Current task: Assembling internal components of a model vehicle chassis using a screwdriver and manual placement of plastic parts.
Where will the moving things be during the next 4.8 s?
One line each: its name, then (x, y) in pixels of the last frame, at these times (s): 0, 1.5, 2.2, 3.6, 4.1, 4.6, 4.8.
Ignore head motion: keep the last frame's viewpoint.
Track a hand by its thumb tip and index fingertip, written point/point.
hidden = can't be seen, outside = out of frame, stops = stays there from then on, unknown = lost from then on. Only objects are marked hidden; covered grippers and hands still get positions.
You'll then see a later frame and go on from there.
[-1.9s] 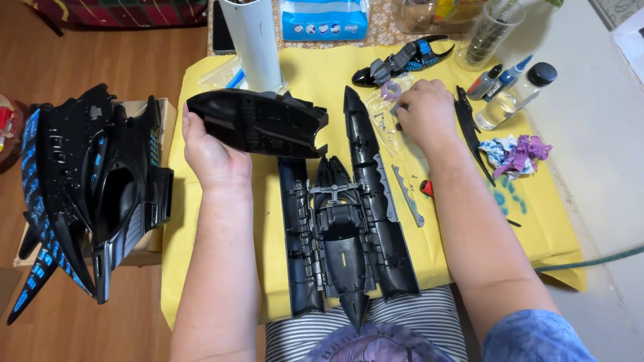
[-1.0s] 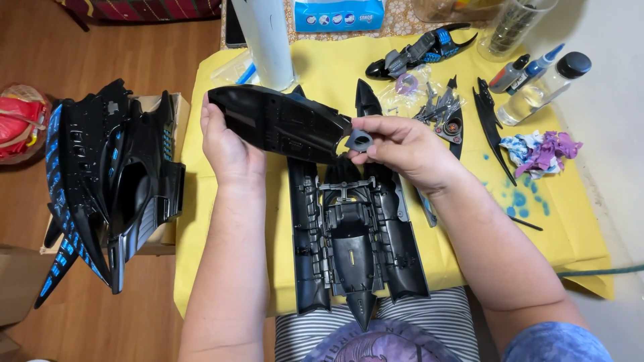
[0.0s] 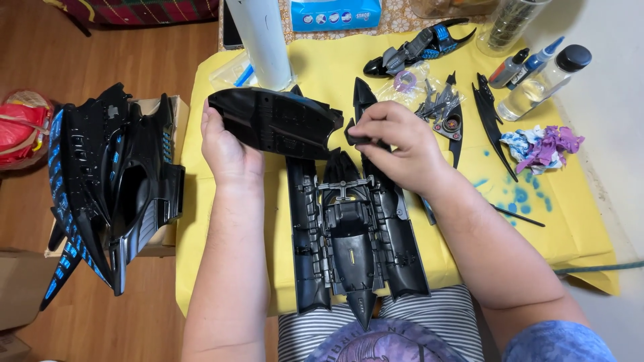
black plastic hull shell: (275, 123) (303, 121) (305, 88) (286, 109) stops
small gray nozzle piece: (354, 135) (363, 136) (401, 94) (376, 110) stops
left hand: (208, 110)/(208, 97) (241, 100)/(241, 96) (231, 96)/(220, 85) (223, 95)/(219, 112) stops
right hand: (356, 142)/(352, 131) (362, 144)/(364, 133) (402, 100)/(405, 87) (386, 108)/(386, 107) (388, 106)/(386, 106) (383, 113)/(383, 105) (383, 114)/(384, 104)

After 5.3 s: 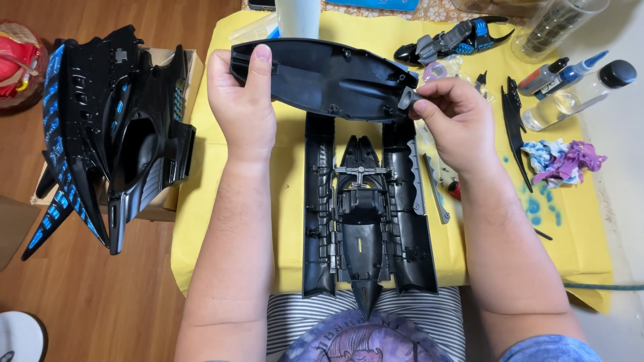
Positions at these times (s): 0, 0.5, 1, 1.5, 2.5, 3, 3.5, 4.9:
black plastic hull shell: (324, 79) (325, 79) (325, 78) (325, 79) (326, 75) (328, 74) (325, 81) (293, 102)
small gray nozzle piece: (408, 99) (410, 98) (409, 97) (414, 99) (428, 95) (428, 94) (429, 96) (412, 102)
left hand: (260, 49)/(249, 72) (255, 48)/(248, 67) (257, 50)/(248, 70) (254, 49)/(245, 59) (238, 37)/(236, 53) (242, 39)/(242, 61) (232, 56)/(230, 71) (384, 136)/(328, 37)
right hand: (416, 104)/(421, 93) (418, 101)/(424, 92) (416, 103)/(422, 90) (422, 104)/(429, 92) (443, 99)/(439, 90) (445, 100)/(443, 91) (446, 101)/(446, 91) (411, 118)/(434, 102)

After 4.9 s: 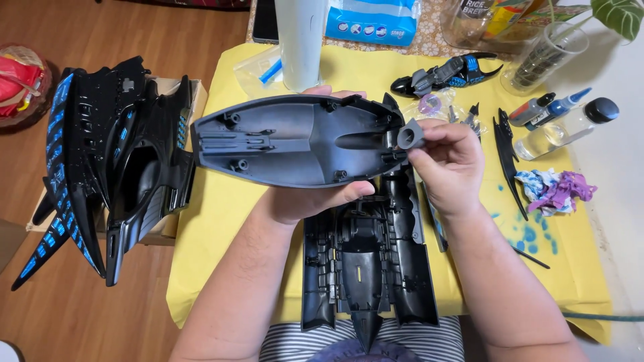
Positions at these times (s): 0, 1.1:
left hand: (385, 172)/(332, 83) (389, 181)/(358, 106)
right hand: (409, 151)/(431, 136) (399, 153)/(415, 148)

